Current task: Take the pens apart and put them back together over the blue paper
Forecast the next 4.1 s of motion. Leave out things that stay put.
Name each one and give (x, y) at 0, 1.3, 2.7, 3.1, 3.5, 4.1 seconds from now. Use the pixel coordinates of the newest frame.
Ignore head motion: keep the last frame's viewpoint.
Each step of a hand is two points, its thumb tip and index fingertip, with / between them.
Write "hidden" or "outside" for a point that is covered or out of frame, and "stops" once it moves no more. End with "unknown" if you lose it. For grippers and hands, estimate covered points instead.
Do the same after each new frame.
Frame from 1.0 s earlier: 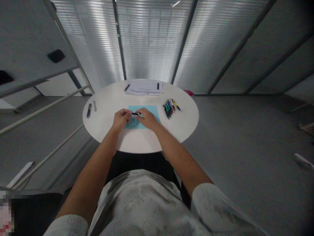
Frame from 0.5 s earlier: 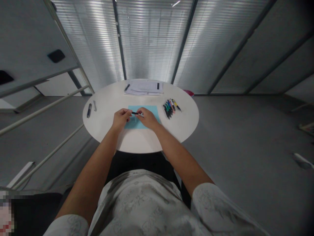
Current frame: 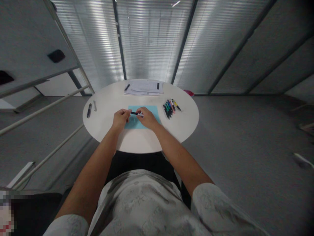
black and white pen: (136, 114) (134, 113) (135, 113) (134, 112) (133, 112) (145, 108)
left hand: (132, 110)/(129, 115) (130, 110)/(128, 107) (128, 109)/(127, 108) (128, 109)/(127, 107) (127, 108)/(127, 108) (135, 115)/(134, 115)
right hand: (138, 116)/(136, 114) (136, 114)/(134, 117) (135, 115)/(137, 115) (136, 114)/(137, 115) (136, 113)/(138, 117) (156, 99)/(145, 103)

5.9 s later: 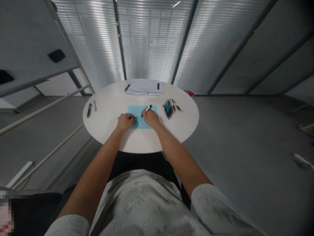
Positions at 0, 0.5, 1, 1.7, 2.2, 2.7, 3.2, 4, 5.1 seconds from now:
black and white pen: (147, 110) (154, 108) (151, 111) (162, 100) hidden hidden hidden hidden hidden
left hand: (132, 119)/(136, 118) (132, 119)/(136, 119) (132, 119)/(136, 119) (132, 119)/(135, 119) (132, 119)/(135, 119) (132, 119)/(135, 119) (132, 119)/(135, 119) (110, 108)/(109, 103) (104, 113)/(101, 113)
right hand: (143, 110)/(142, 114) (150, 106)/(147, 111) (148, 108)/(149, 102) (162, 104)/(161, 97) (170, 107)/(170, 103) (169, 108)/(169, 105) (163, 106)/(161, 104) (145, 116)/(142, 114) (145, 116)/(143, 114)

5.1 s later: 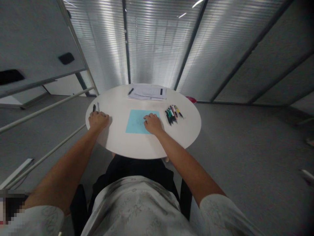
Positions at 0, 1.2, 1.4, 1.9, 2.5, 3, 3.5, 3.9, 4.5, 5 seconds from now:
white pen (main barrel): (98, 107) (110, 108) (109, 108) (109, 109) (110, 110) (117, 112) (139, 114) (141, 115) stops
left hand: (107, 116)/(103, 115) (108, 116)/(106, 115) (108, 116)/(107, 115) (108, 116)/(106, 115) (107, 116)/(106, 114) (108, 115)/(109, 114) (127, 116)/(125, 116) (134, 115)/(132, 115) stops
right hand: (146, 121)/(145, 119) (146, 121)/(145, 119) (146, 121)/(144, 119) (146, 121)/(144, 119) (146, 121)/(144, 119) (146, 121)/(144, 119) (148, 115)/(146, 114) (151, 113)/(148, 114) stops

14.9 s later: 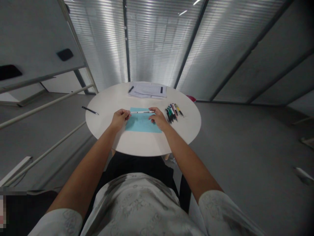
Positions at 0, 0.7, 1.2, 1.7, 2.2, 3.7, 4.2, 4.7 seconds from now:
white pen (main barrel): (143, 112) (142, 114) (143, 113) (145, 114) (152, 109) (150, 115) stops
thin pen refill: hidden hidden hidden hidden (135, 109) (137, 112) (138, 113) (141, 110)
right hand: (148, 114)/(149, 111) (148, 113)/(148, 112) (148, 115)/(149, 110) (148, 115)/(149, 111) (155, 107)/(157, 107) (153, 117)/(150, 116) (147, 115)/(147, 116) (151, 113)/(151, 114)

